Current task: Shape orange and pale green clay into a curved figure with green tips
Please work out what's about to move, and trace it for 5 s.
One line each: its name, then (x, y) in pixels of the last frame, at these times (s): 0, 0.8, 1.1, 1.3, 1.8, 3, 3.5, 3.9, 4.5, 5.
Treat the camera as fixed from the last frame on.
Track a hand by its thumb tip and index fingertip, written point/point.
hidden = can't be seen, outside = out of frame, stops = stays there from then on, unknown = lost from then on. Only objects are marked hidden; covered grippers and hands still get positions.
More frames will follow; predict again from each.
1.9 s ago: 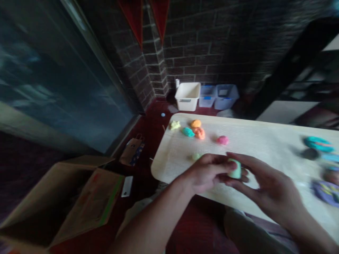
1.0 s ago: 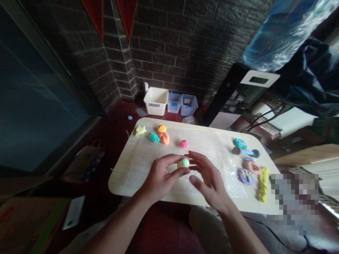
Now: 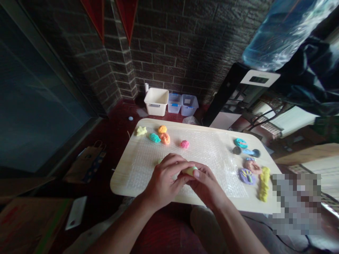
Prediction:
pale green clay cylinder: (191, 171) (195, 170) (190, 173) (188, 170) (193, 170) (191, 167) (195, 165) (196, 167) (198, 170) (195, 167)
left hand: (191, 173)/(198, 166) (193, 174)/(200, 167) (195, 176)/(198, 170) (194, 175)/(198, 162) (194, 175)/(198, 161) (194, 172)/(197, 163) (191, 171)/(199, 161) (193, 173)/(200, 163) (196, 174)/(203, 164) (189, 171)/(201, 161)
right hand: (194, 170)/(183, 171) (191, 173)/(183, 173) (191, 169)/(183, 170) (191, 168)/(186, 172) (197, 165)/(188, 168) (197, 160)/(188, 165) (193, 165)/(187, 167) (193, 165)/(188, 168) (201, 163)/(196, 168) (198, 165)/(192, 167)

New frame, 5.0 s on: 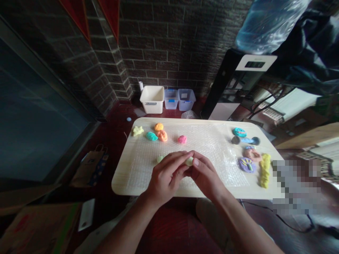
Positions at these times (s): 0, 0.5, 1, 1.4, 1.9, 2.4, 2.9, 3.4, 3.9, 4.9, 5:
pale green clay cylinder: (189, 162) (189, 162) (186, 164) (188, 167) (188, 168) (188, 167) (190, 160) (185, 166) (183, 155) (192, 159) (192, 159)
left hand: (184, 166)/(194, 154) (187, 166)/(195, 156) (189, 166)/(194, 158) (192, 170)/(194, 161) (191, 169)/(194, 162) (191, 169)/(196, 161) (177, 155)/(182, 155) (188, 166)/(189, 165) (185, 160)/(186, 150) (161, 162)/(165, 157) (161, 161)/(166, 157)
right hand: (192, 159)/(187, 161) (185, 162)/(179, 164) (188, 164)/(180, 166) (190, 162)/(182, 169) (191, 162)/(181, 169) (190, 169)/(180, 167) (183, 169)/(186, 154) (181, 173)/(180, 157) (191, 161)/(187, 151) (194, 163)/(191, 158) (195, 163)/(191, 157)

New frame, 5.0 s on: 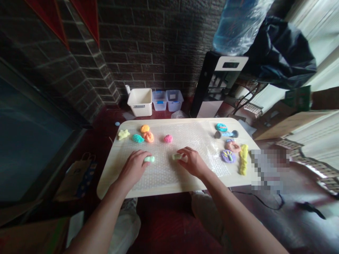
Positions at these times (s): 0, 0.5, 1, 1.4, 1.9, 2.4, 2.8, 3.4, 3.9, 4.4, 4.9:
salmon-orange clay piece: (148, 137) (148, 137) (148, 137) (148, 137) (148, 137) (148, 137) (148, 137) (148, 137) (149, 137) (149, 136) (156, 141)
left hand: (148, 162)/(152, 157) (150, 164)/(153, 157) (149, 163)/(152, 159) (149, 163)/(152, 157) (150, 165)/(153, 156) (151, 164)/(153, 161) (152, 165)/(155, 158) (152, 167)/(155, 154) (132, 154)/(138, 146) (134, 148)/(136, 142) (155, 143)/(154, 134)
right hand: (180, 160)/(177, 155) (180, 160)/(177, 153) (180, 159)/(177, 155) (179, 161)/(176, 154) (179, 161)/(176, 154) (178, 160)/(174, 157) (174, 163)/(171, 158) (167, 156)/(169, 151) (151, 144)/(151, 140) (150, 140)/(151, 140) (159, 146)/(160, 144)

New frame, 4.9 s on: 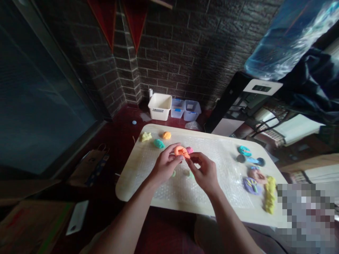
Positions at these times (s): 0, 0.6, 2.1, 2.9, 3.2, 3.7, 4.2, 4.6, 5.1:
salmon-orange clay piece: (182, 152) (193, 160) (192, 171) (189, 170) (190, 168) (191, 167) (191, 165) (198, 164) (196, 166)
left hand: (184, 155)/(182, 145) (191, 165)/(197, 155) (196, 162)/(199, 164) (196, 159)/(192, 164) (194, 156)/(191, 158) (191, 154)/(192, 159) (190, 154)/(187, 163) (197, 160)/(200, 159) (199, 163)/(198, 161)
right hand: (188, 159)/(187, 157) (202, 165)/(202, 166) (202, 166)/(197, 165) (198, 170)/(196, 168) (196, 169)/(196, 168) (199, 165)/(199, 163) (189, 173)/(189, 156) (198, 164)/(197, 157) (198, 164)/(195, 160)

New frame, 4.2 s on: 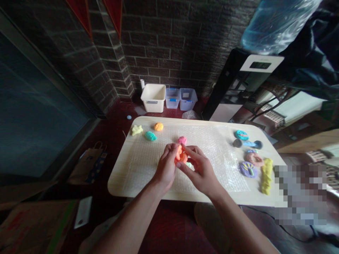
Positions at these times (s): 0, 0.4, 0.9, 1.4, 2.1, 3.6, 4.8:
salmon-orange clay piece: (181, 155) (189, 153) (187, 156) (183, 154) (187, 162) (183, 147) (183, 151)
left hand: (178, 143)/(176, 153) (186, 149)/(190, 148) (188, 153)/(188, 150) (183, 150)/(185, 147) (183, 154)/(182, 156) (181, 149)/(180, 148) (183, 147)/(183, 147)
right hand: (177, 164)/(177, 146) (188, 153)/(188, 147) (187, 154)/(184, 150) (183, 155)/(185, 149) (186, 156)/(185, 160) (182, 155)/(179, 145) (190, 146)/(187, 148)

